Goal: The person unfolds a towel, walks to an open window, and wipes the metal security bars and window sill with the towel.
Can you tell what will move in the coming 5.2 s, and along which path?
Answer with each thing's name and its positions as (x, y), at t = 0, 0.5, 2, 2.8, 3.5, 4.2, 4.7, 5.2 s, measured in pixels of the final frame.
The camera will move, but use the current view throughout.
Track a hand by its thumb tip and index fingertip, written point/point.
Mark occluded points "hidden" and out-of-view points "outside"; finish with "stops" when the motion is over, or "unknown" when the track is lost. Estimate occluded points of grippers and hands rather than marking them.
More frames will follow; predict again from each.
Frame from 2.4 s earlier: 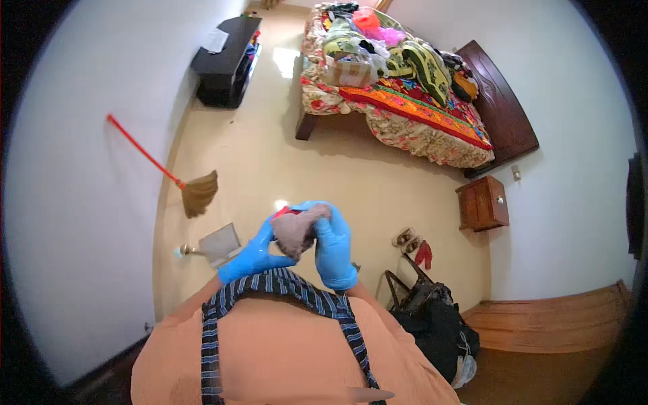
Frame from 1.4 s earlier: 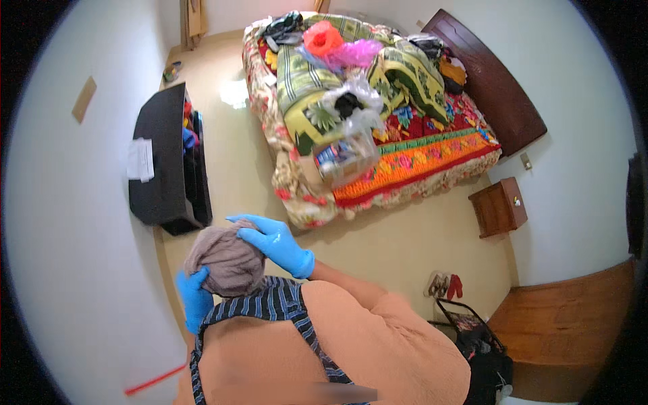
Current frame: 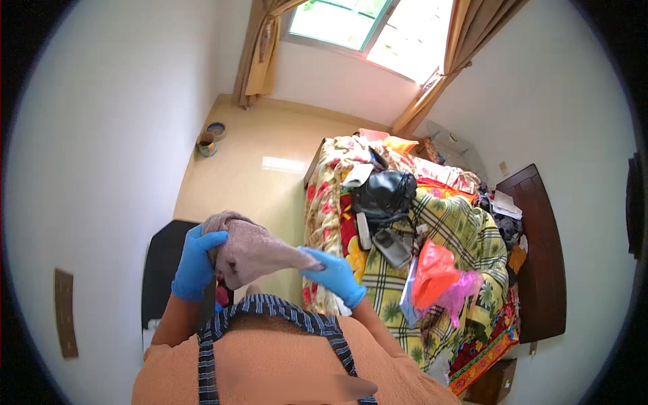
mauve towel: (251, 251) (287, 134) (371, 69) (404, 60) (412, 40) (434, 34) (426, 34) (422, 32)
left hand: (223, 239)/(235, 220) (287, 93)/(292, 88) (358, 42)/(359, 45) (390, 44)/(392, 46) (400, 35)/(400, 34) (419, 50)/(420, 50) (416, 44)/(416, 45) (411, 39)/(412, 40)
right hand: (311, 268)/(310, 247) (302, 179)/(304, 173) (388, 91)/(389, 88) (407, 74)/(406, 71) (424, 43)/(427, 41) (454, 9)/(453, 10) (445, 17)/(447, 17) (442, 15)/(444, 16)

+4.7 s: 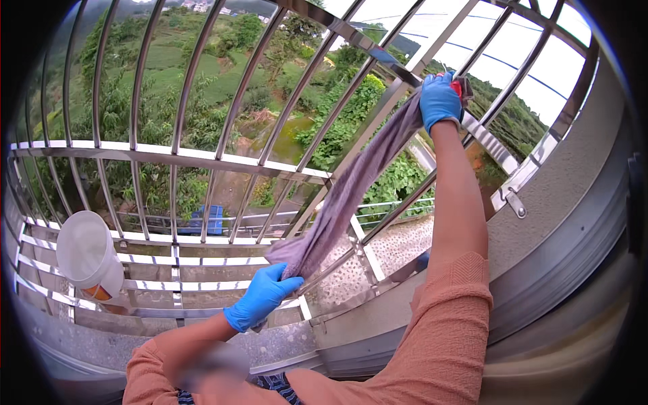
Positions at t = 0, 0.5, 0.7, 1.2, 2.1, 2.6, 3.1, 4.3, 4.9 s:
mauve towel: (349, 192) (332, 173) (345, 192) (365, 241) (332, 225) (361, 190) (334, 179) (305, 227) (399, 239)
left hand: (300, 279)/(302, 276) (280, 252)/(283, 245) (279, 275)/(283, 269) (284, 315)/(289, 303) (252, 302)/(255, 291) (327, 279)/(324, 273) (304, 254)/(304, 250) (257, 303)/(259, 289) (313, 315)/(313, 295)
right hand: (431, 84)/(433, 83) (414, 74)/(417, 74) (418, 84)/(416, 72) (461, 113)/(454, 100) (461, 124)/(450, 117) (444, 77)/(442, 75) (432, 69)/(434, 71) (394, 145)/(387, 134) (541, 83)/(551, 73)

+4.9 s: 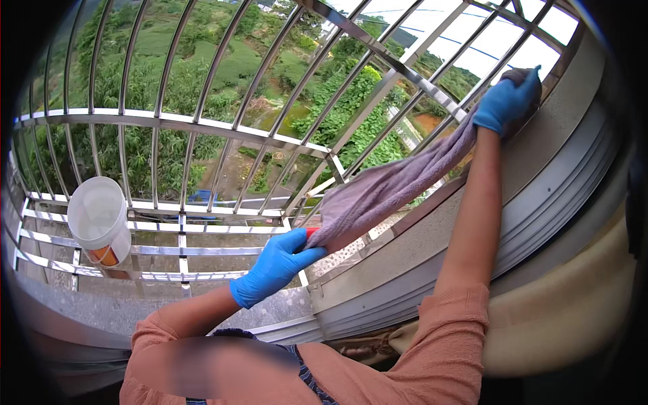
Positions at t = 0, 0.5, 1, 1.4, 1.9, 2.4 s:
mauve towel: (395, 187) (382, 188) (373, 191) (381, 199) (370, 214) (378, 195)
left hand: (323, 253)/(322, 239) (320, 238)/(321, 227) (314, 248)/(312, 232) (308, 269)/(309, 250) (290, 289)/(289, 268) (278, 294)/(278, 267)
right hand: (516, 75)/(526, 67) (431, 84)/(433, 85) (425, 79)/(433, 83) (433, 94)/(435, 91) (451, 104)/(468, 101) (444, 102)/(457, 110)

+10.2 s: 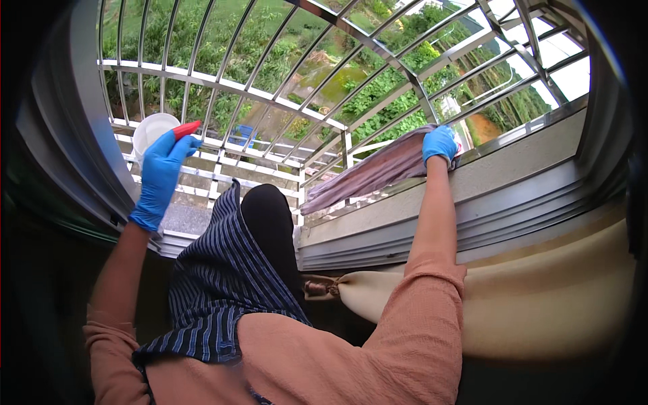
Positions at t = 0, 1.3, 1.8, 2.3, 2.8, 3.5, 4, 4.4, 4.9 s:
mauve towel: (375, 172) (476, 80) (474, 102) (467, 112) (458, 103) (463, 95) (487, 154) (471, 142) (477, 139)
left hand: (188, 137)/(195, 125) (310, 10)/outside (300, 12)/outside (304, 13)/outside (304, 12)/outside (296, 10)/outside (299, 10)/outside stops
right hand: (437, 130)/(443, 131) (572, 71)/(570, 72) (530, 58)/(546, 58) (517, 46)/(520, 39) (518, 33)/(522, 35) (519, 52)/(520, 45) (549, 86)/(552, 75) (543, 73)/(545, 63) (556, 89)/(563, 88)

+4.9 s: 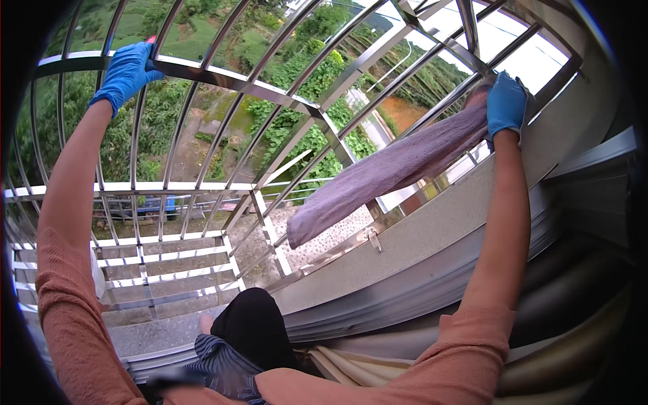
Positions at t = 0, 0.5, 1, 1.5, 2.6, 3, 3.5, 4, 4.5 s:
mauve towel: (405, 162) (411, 148) (359, 164) (368, 159) (379, 159) (344, 191) (337, 172) (395, 175) (367, 164)
right hand: (493, 80)/(502, 76) (488, 60)/(496, 70) (406, 87)/(411, 84) (426, 75)/(422, 68) (454, 76)/(450, 55) (407, 113)/(398, 85) (458, 106)/(446, 96) (480, 78)/(476, 70) (503, 73)/(506, 68)

